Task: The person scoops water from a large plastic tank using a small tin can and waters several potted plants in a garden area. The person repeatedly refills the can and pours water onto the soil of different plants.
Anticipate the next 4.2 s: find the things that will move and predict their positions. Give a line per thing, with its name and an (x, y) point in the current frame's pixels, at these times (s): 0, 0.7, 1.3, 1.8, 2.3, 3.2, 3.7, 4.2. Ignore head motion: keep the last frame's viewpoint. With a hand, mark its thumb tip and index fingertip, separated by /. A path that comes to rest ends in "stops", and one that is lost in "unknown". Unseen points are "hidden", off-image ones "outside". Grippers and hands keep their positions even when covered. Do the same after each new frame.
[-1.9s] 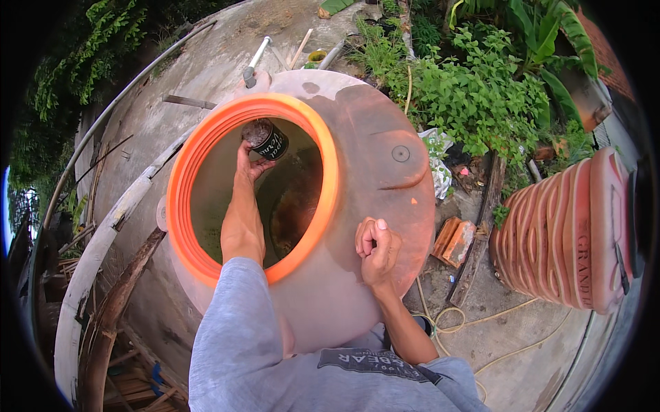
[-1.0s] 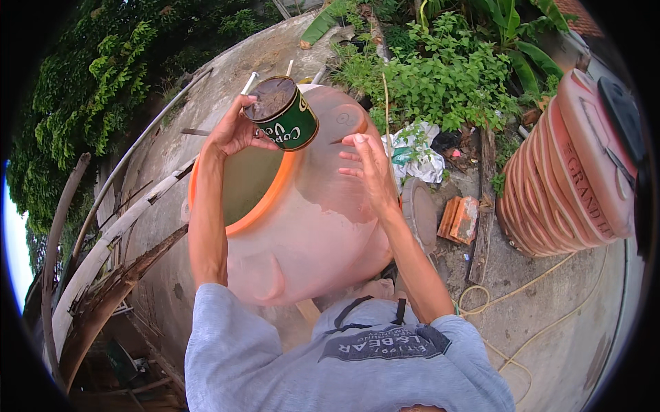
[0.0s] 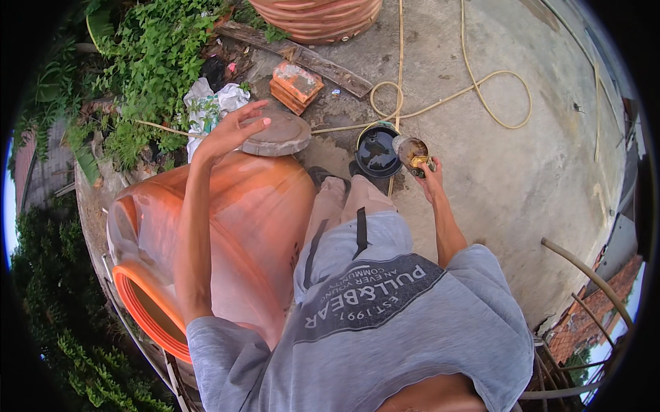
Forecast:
small green tin can: (414, 154) (452, 177) (166, 145) (154, 314) (160, 269) (153, 266) stops
left hand: (269, 122)/(267, 103) (145, 215)/(145, 197) (116, 254)/(113, 230) (144, 326)/(154, 312) (146, 282)/(152, 267) (143, 279)/(148, 272) (144, 275)/(149, 268) (146, 273)/(150, 266)
right hand: (419, 163)/(431, 157) (435, 186)/(462, 169) (175, 154)/(183, 125) (141, 325)/(125, 305) (147, 325)/(155, 317) (134, 309)/(149, 304) (134, 305)/(150, 303) (140, 313)/(154, 312)

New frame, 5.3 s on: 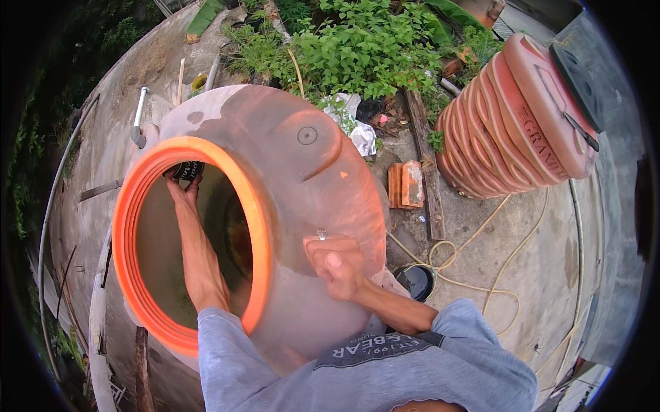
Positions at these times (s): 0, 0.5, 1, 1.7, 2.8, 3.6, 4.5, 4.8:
small green tin can: (186, 171) (187, 171) (187, 170) (191, 170) (183, 201) (201, 139) (511, 240) (506, 285)
left hand: (170, 167)/(176, 165) (171, 165)/(178, 163) (169, 167)/(174, 163) (173, 163)/(181, 161) (164, 212)/(178, 203) (141, 139)/(189, 141) (505, 233)/(498, 223) (508, 281)/(498, 265)
right hand: (329, 254)/(335, 272) (315, 257)/(306, 224) (289, 244)/(296, 187) unknown

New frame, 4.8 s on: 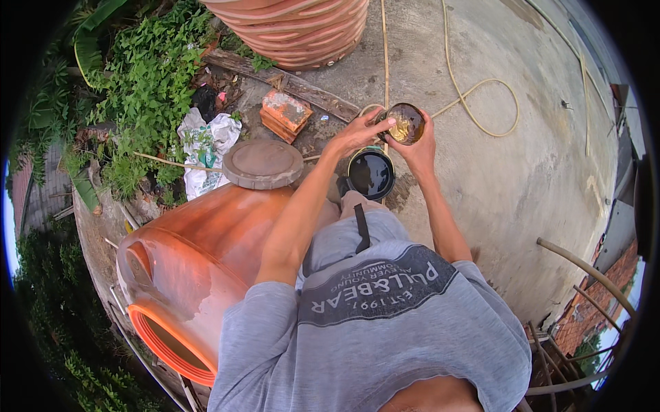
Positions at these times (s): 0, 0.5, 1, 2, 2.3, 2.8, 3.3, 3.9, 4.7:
small green tin can: (401, 125) (439, 164) (451, 117) (497, 42) (504, 24) outside outside hidden outside
left hand: (391, 125)/(377, 111) (238, 195)/(247, 201) (256, 146)/(256, 160) (314, 55)/(316, 62) (365, 34)/(364, 39) outside outside outside outside
right hand: (388, 138)/(422, 110) (431, 162)/(460, 168) (451, 108)/(469, 131) (494, 35)/(512, 53) (500, 19)/(518, 33) outside outside unknown

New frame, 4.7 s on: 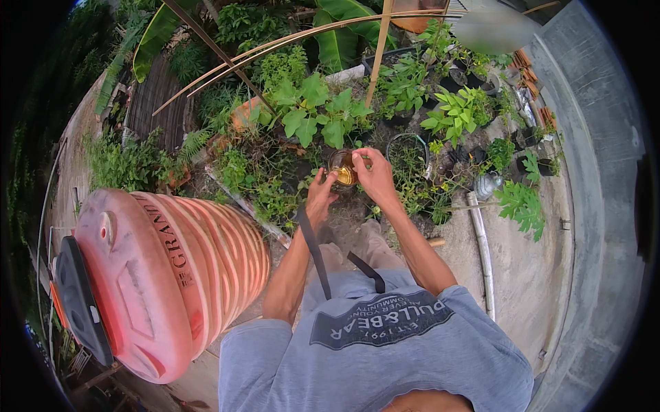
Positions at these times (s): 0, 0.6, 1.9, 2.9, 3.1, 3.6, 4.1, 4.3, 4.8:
small green tin can: (345, 169) (350, 143) (389, 132) (413, 119) (409, 120) stops
left hand: (334, 173)/(322, 170) (342, 147)/(331, 153) (388, 134)/(370, 140) (410, 120)/(392, 127) (406, 120)/(390, 129) stops
right hand: (351, 158)/(355, 154) (337, 88)/(327, 94) (388, 126)/(388, 132) (406, 114)/(404, 120) (407, 82)/(401, 85) (402, 103)/(400, 109) (405, 83)/(399, 88) (406, 70)/(403, 77) (404, 109)/(402, 115)

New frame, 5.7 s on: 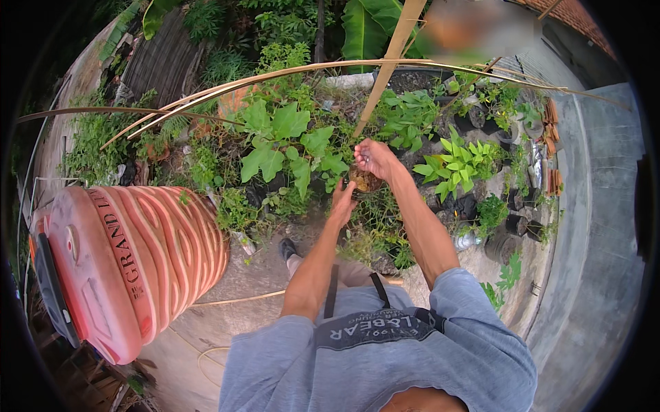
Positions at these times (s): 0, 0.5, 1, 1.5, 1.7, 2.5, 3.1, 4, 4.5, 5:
small green tin can: (363, 177) (353, 172) (351, 175) (362, 176) (383, 184) (400, 184) (408, 185) (430, 190) (443, 158) (434, 195)
left hand: (355, 182)/(341, 178) (345, 175)/(330, 172) (343, 179)/(331, 178) (357, 182)/(345, 176) (374, 189)/(358, 181) (395, 190)/(377, 181) (402, 186)/(382, 179) (412, 190)/(394, 187) (267, 243)/(263, 243) (262, 311)/(262, 310)
right hand: (360, 142)/(354, 147) (346, 144)/(342, 151) (341, 133)/(335, 140) (360, 172)/(360, 176) (372, 178)/(370, 184) (405, 175)/(399, 178) (439, 141)/(435, 137) (418, 194)/(442, 183) (431, 152)/(456, 153) (424, 187)/(449, 185)

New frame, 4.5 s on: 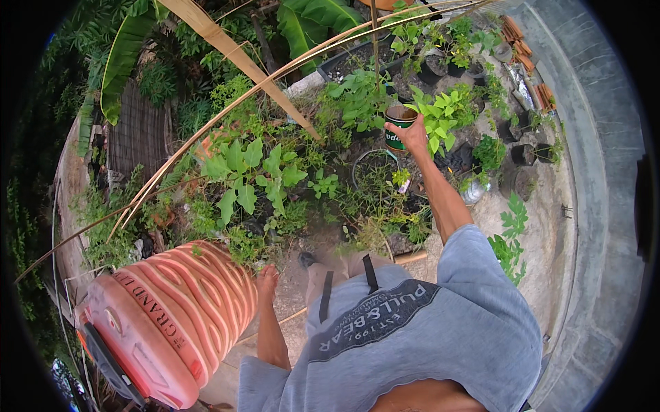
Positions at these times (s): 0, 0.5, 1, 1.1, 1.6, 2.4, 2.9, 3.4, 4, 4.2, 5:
small green tin can: (400, 127) (408, 165) (405, 137) (406, 139) (405, 167) (408, 172) (406, 147) (410, 184) (407, 146) (407, 163) (409, 138)
left hand: (273, 266)/(272, 267) (293, 326)/(294, 326) (285, 327)/(287, 327) (285, 328)/(287, 327) (293, 336)/(295, 334) stops
right hand: (384, 127)/(414, 115) (394, 162)/(421, 148) (392, 135)/(423, 127) (393, 137)/(423, 131) (394, 165)/(420, 152) (397, 169)/(425, 159) (395, 145)/(424, 138) (397, 179)/(425, 171) (394, 144)/(422, 134) (395, 161)/(424, 152) (395, 136)/(423, 129)

